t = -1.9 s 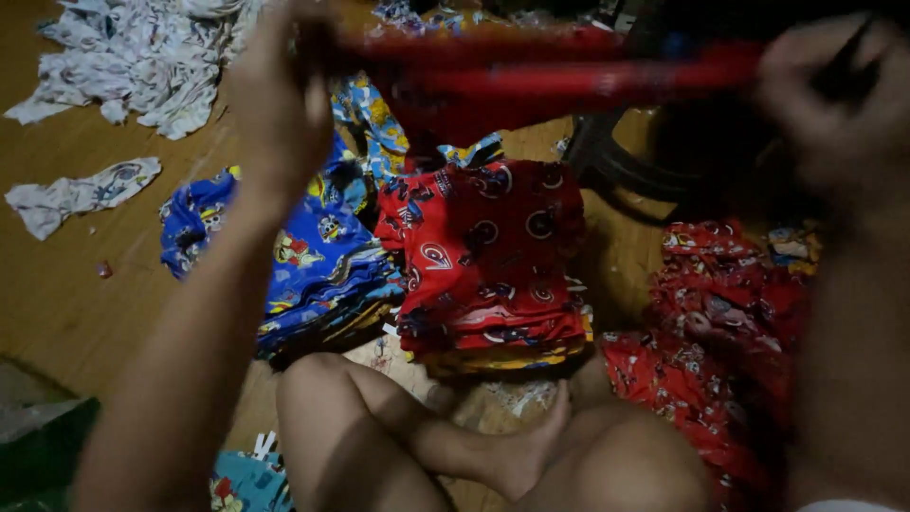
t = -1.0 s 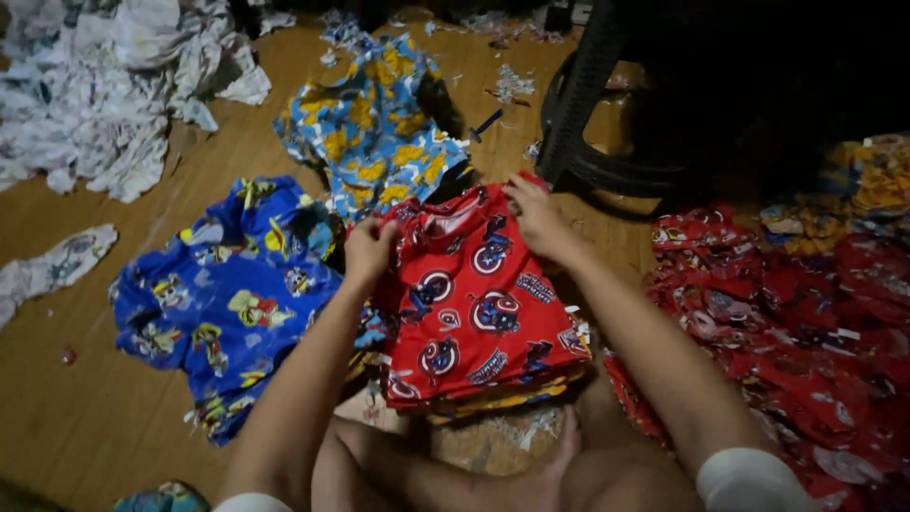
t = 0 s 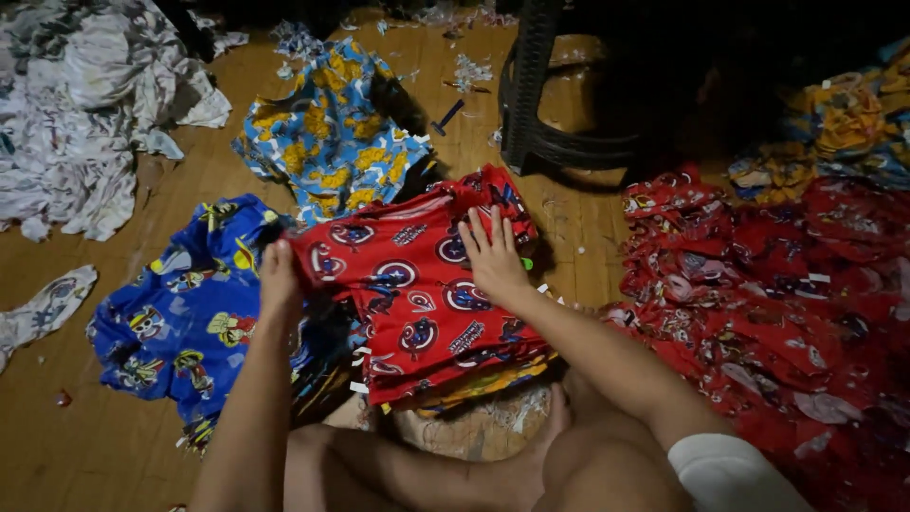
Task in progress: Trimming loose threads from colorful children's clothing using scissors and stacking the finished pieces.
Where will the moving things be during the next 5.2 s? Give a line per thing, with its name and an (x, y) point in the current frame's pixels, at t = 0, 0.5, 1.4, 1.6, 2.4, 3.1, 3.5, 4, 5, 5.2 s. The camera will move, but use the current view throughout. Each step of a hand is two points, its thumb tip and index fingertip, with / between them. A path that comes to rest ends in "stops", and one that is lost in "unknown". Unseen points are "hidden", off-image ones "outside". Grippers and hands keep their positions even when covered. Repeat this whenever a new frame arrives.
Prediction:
red Captain America shirt: (424, 284) (453, 275) (433, 271) stops
red Captain America shirt: hidden hidden (752, 224) (726, 222) (439, 409) (362, 409) (374, 459) (361, 502) (391, 430) (402, 422)
thread snips with green handle: hidden hidden hidden outside hidden hidden hidden hidden (448, 360) (452, 331)
left hand: (292, 238)/(304, 252) (400, 224)/(396, 201) (433, 341)/(427, 317) (481, 340)/(473, 312) (409, 371)/(389, 383) (337, 414)/(323, 423) (307, 420)/(308, 400) (341, 479)/(342, 444) (384, 425)/(367, 400) (354, 436)/(361, 437)
right hand: (464, 259)/(460, 222) (440, 350)/(403, 326) (810, 177)/(803, 184) outside/(882, 101) (508, 413)/(476, 383) (389, 433)/(367, 375) (390, 426)/(378, 409) (393, 426)/(385, 426) (416, 387)/(403, 382) (420, 354)/(416, 354)

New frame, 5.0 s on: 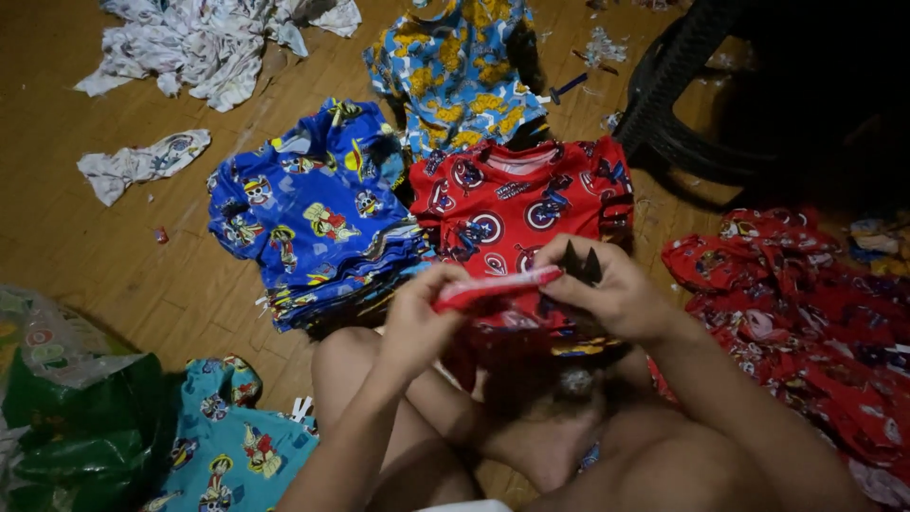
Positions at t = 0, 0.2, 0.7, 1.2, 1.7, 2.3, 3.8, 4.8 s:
red Captain America shirt: (495, 316) (501, 315) (458, 320) (439, 287) (449, 287) (486, 326) (508, 355) (478, 300)
thread snips with green handle: (580, 266) (575, 251) (546, 250) (544, 259) (540, 269) (643, 220) (578, 237) (567, 270)
left hand: (479, 316)/(473, 288) (454, 313)/(460, 316) (464, 268)/(454, 256) (459, 263)/(441, 252) (489, 282)/(456, 260) (380, 397)/(360, 409) (493, 324)/(485, 366) (502, 302)/(496, 268)
right hand: (541, 280)/(530, 273) (539, 262)/(532, 262) (537, 275)/(531, 237) (535, 271)/(522, 240) (527, 288)/(520, 251) (610, 238)/(616, 219) (541, 247)/(537, 256) (552, 291)/(554, 248)

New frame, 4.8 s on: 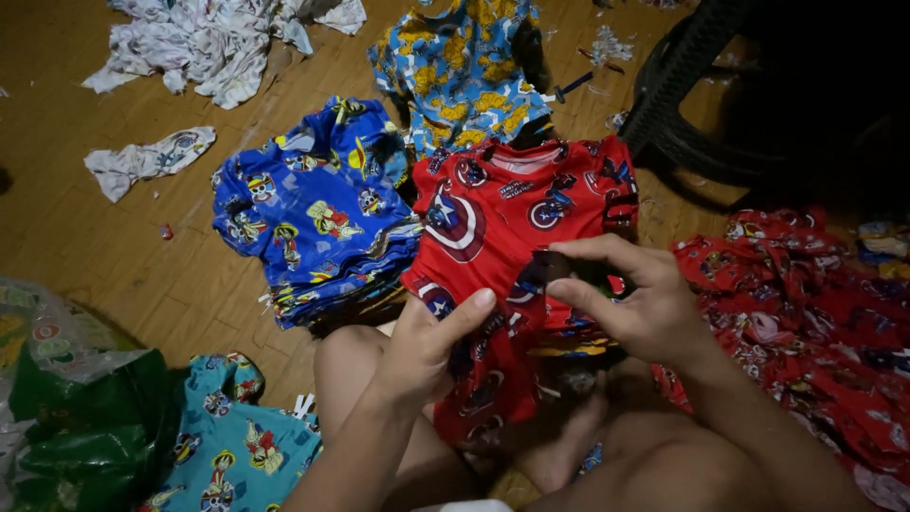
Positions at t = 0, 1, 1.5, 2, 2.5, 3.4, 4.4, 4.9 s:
red Captain America shirt: (476, 299) (358, 406) (348, 417) (253, 367) (437, 207) (547, 230) (530, 233) (523, 210)
thread snips with green handle: (566, 269) (502, 265) (441, 397) (422, 340) hidden hidden hidden hidden
left hand: (501, 301)/(495, 266) (272, 409)/(268, 422) (386, 408)/(381, 404) (41, 401)/(38, 381) (191, 209)/(226, 192) (432, 296)/(446, 289) (440, 153)/(424, 148) unknown
right hand: (551, 290)/(553, 246) (486, 293)/(484, 270) (448, 421)/(444, 420) (448, 348)/(418, 337) (680, 143)/(680, 133) (674, 312)/(645, 297) (606, 183)/(613, 150) (774, 285)/(780, 283)

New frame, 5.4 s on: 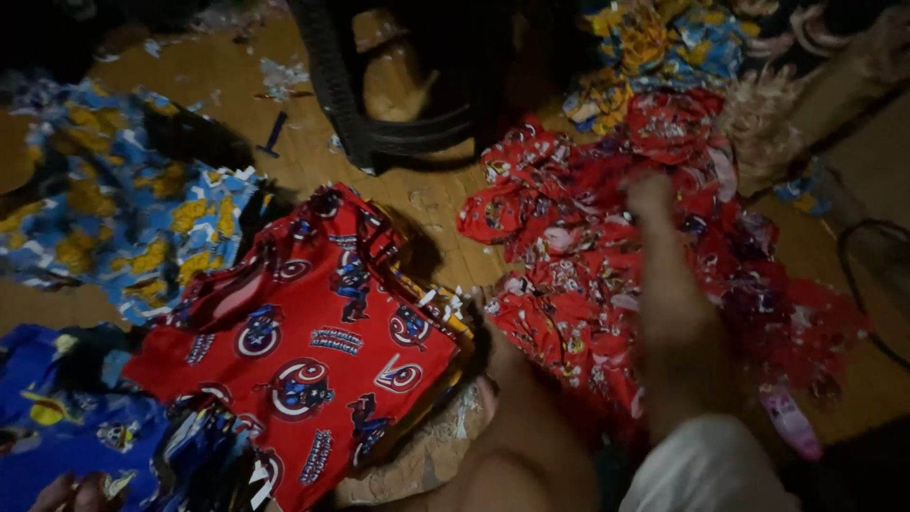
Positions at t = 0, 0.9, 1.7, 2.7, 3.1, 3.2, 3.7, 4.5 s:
thread snips with green handle: hidden outside outside outside (218, 510) outside outside outside
left hand: (63, 488)/(46, 481) outside outside outside outside outside outside outside
right hand: (628, 182)/(632, 184) outside outside outside outside outside outside outside

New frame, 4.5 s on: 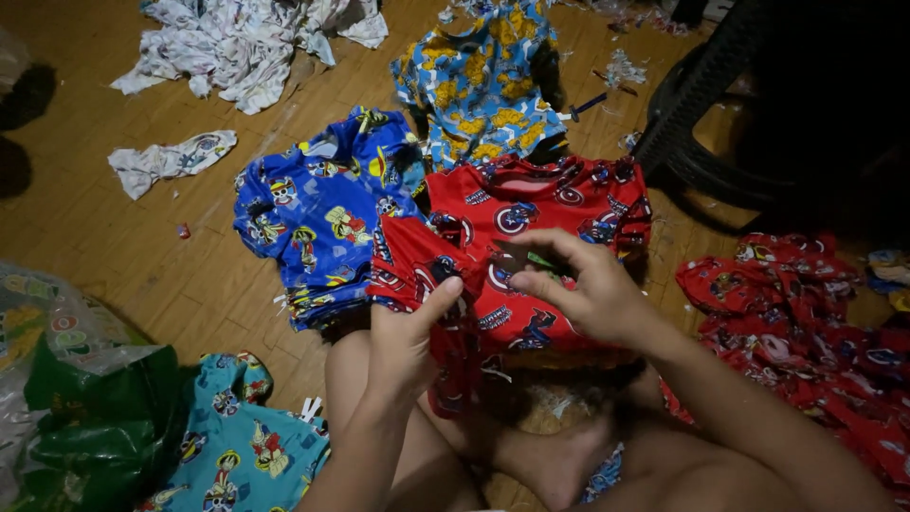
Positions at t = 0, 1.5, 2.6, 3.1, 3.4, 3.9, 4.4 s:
red Captain America shirt: (429, 299) (442, 299) (442, 300) (461, 301) (460, 343) (503, 348) (515, 343)
thread snips with green handle: (532, 259) (520, 281) (524, 281) (543, 292) (599, 241) (575, 272) (591, 260)
left hand: (461, 285)/(439, 273) (477, 293)/(449, 279) (478, 296)/(447, 279) (495, 307)/(489, 304) (362, 425)/(368, 430) (450, 395)/(447, 394) (470, 327)/(473, 328)
right hand: (519, 284)/(511, 240) (514, 296)/(504, 267) (514, 294)/(508, 269) (520, 315)/(511, 290) (602, 256)/(585, 237) (541, 312)/(535, 300) (560, 267)/(568, 294)

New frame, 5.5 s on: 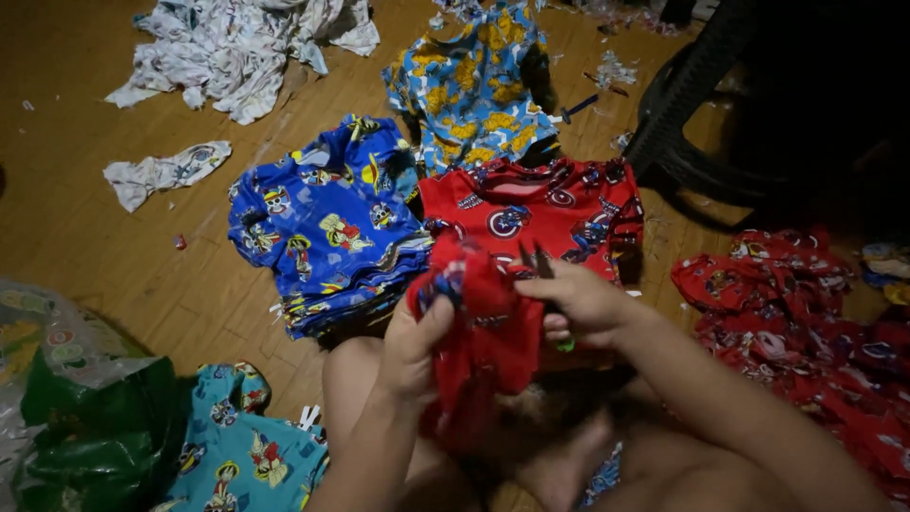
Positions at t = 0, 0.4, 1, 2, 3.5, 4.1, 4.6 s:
red Captain America shirt: (472, 334) (465, 322) (452, 309) (447, 305) (366, 400) (355, 400) (317, 334)
thread snips with green handle: (540, 273) (545, 248) (532, 279) (530, 278) (437, 253) (424, 349) (426, 355)
left hand: (449, 299)/(453, 295) (481, 291)/(456, 279) (495, 299)/(461, 288) (493, 298)/(457, 278) (316, 365)/(297, 345) (420, 401)/(414, 379) (246, 276)/(274, 264)
right hand: (525, 284)/(528, 288) (527, 264)/(523, 221) (513, 294)/(513, 262) (519, 285)/(515, 265) (422, 281)/(421, 269) (425, 364)/(420, 360) (447, 356)/(414, 350)

